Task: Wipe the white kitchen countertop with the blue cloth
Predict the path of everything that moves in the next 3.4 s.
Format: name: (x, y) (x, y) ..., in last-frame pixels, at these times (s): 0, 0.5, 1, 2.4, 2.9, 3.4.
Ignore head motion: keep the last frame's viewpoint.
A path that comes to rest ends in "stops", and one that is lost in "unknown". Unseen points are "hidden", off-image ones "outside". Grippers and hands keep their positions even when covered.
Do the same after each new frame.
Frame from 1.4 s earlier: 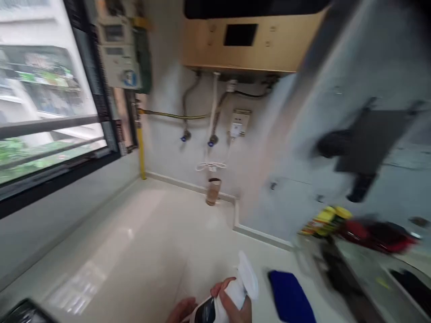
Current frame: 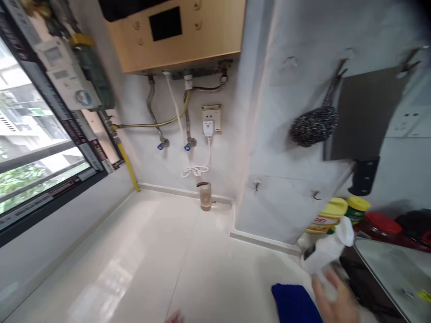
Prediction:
blue cloth: (296, 305) (246, 281) (204, 262) hidden (212, 244) (186, 222)

